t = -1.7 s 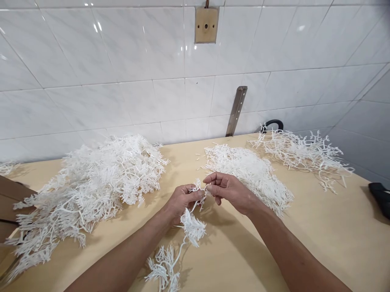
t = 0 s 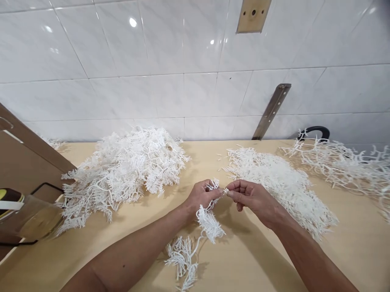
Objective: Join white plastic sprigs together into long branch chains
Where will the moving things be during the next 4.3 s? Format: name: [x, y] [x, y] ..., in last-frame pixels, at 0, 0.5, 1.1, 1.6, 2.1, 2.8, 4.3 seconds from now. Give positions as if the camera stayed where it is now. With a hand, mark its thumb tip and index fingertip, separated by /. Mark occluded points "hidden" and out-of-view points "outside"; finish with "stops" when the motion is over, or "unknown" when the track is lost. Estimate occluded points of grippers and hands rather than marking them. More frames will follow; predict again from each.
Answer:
left hand: [230, 190]/[218, 193] [230, 187]/[217, 197] [233, 193]/[221, 201] [231, 191]/[220, 200] [231, 192]/[220, 200] [226, 186]/[217, 194] [225, 186]/[215, 194]
right hand: [228, 192]/[227, 191] [228, 191]/[228, 191] [229, 191]/[230, 198] [231, 192]/[231, 199] [239, 184]/[235, 189] [275, 171]/[274, 167] [256, 175]/[258, 178]

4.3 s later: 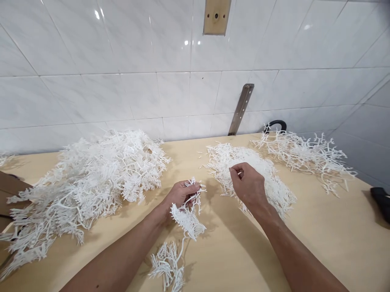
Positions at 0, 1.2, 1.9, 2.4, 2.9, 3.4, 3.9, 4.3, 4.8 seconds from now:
right hand: [232, 170]/[233, 172] [204, 186]/[202, 186] [208, 184]/[207, 189] [242, 167]/[242, 165] [203, 188]/[203, 189] [203, 188]/[202, 191] [200, 189]/[203, 196] stops

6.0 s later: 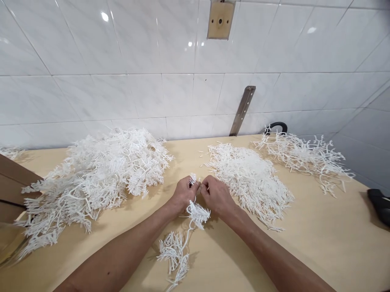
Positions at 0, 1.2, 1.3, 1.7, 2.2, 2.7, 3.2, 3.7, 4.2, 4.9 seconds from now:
right hand: [204, 185]/[204, 189] [204, 185]/[204, 190] [204, 186]/[205, 191] [203, 186]/[205, 193] [205, 192]/[208, 195] [203, 190]/[207, 195] [206, 193]/[206, 195] [212, 183]/[214, 185] [217, 174]/[217, 178] [204, 187]/[202, 192]

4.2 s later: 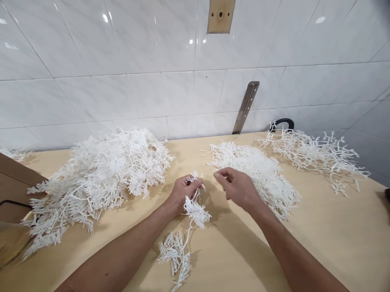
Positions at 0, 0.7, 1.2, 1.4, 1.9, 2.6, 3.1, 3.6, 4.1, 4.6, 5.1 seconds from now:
white plastic branch with leafy sprigs: [190, 226] [190, 225] [188, 230] [185, 231] [183, 232] [191, 228] [195, 226] [196, 228] [196, 231] [193, 231] [193, 232]
left hand: [204, 178]/[201, 188] [207, 180]/[198, 187] [214, 192]/[202, 196] [214, 194]/[201, 198] [215, 198]/[205, 199] [211, 192]/[204, 179] [207, 195]/[204, 186] [199, 188]/[202, 185] [203, 185]/[202, 186] stops
right hand: [219, 174]/[218, 177] [205, 187]/[203, 192] [241, 165]/[243, 165] [231, 169]/[230, 166] [211, 190]/[206, 188] [213, 181]/[214, 186] [208, 179]/[211, 186] [204, 181]/[209, 189] [208, 182]/[207, 185] stops

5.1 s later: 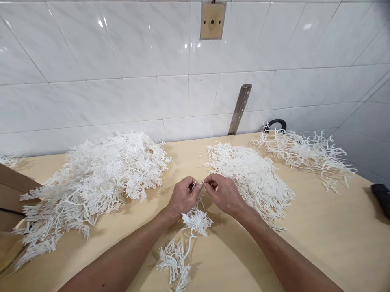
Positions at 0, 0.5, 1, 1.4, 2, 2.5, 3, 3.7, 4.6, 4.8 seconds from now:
white plastic branch with leafy sprigs: [191, 234] [192, 234] [185, 237] [187, 235] [192, 237] [192, 241] [193, 238] [198, 236] [199, 242] [198, 240]
right hand: [207, 184]/[205, 187] [205, 183]/[204, 188] [212, 178]/[211, 183] [234, 167]/[232, 163] [207, 185]/[204, 188] [217, 178]/[215, 183] [215, 174]/[213, 177] [206, 187]/[204, 191] [215, 180]/[214, 186] [235, 168]/[235, 169]

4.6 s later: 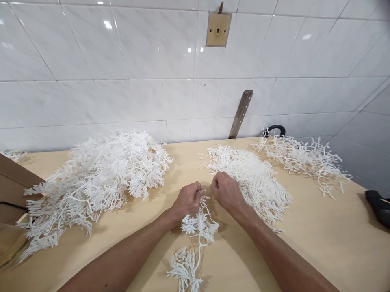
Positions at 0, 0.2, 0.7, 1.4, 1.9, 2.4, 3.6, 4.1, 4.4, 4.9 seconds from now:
white plastic branch with leafy sprigs: [200, 241] [199, 239] [199, 236] [200, 234] [201, 234] [201, 235] [202, 233] [200, 234] [200, 235] [199, 232]
left hand: [202, 191]/[200, 198] [204, 187]/[202, 194] [202, 185]/[201, 189] [204, 187]/[202, 190] [202, 187]/[201, 192] [197, 188]/[197, 192] stops
right hand: [216, 182]/[215, 187] [236, 171]/[236, 172] [204, 186]/[204, 191] [207, 184]/[206, 189] [207, 186]/[203, 189] [205, 188]/[203, 192] [205, 184]/[203, 187] stops

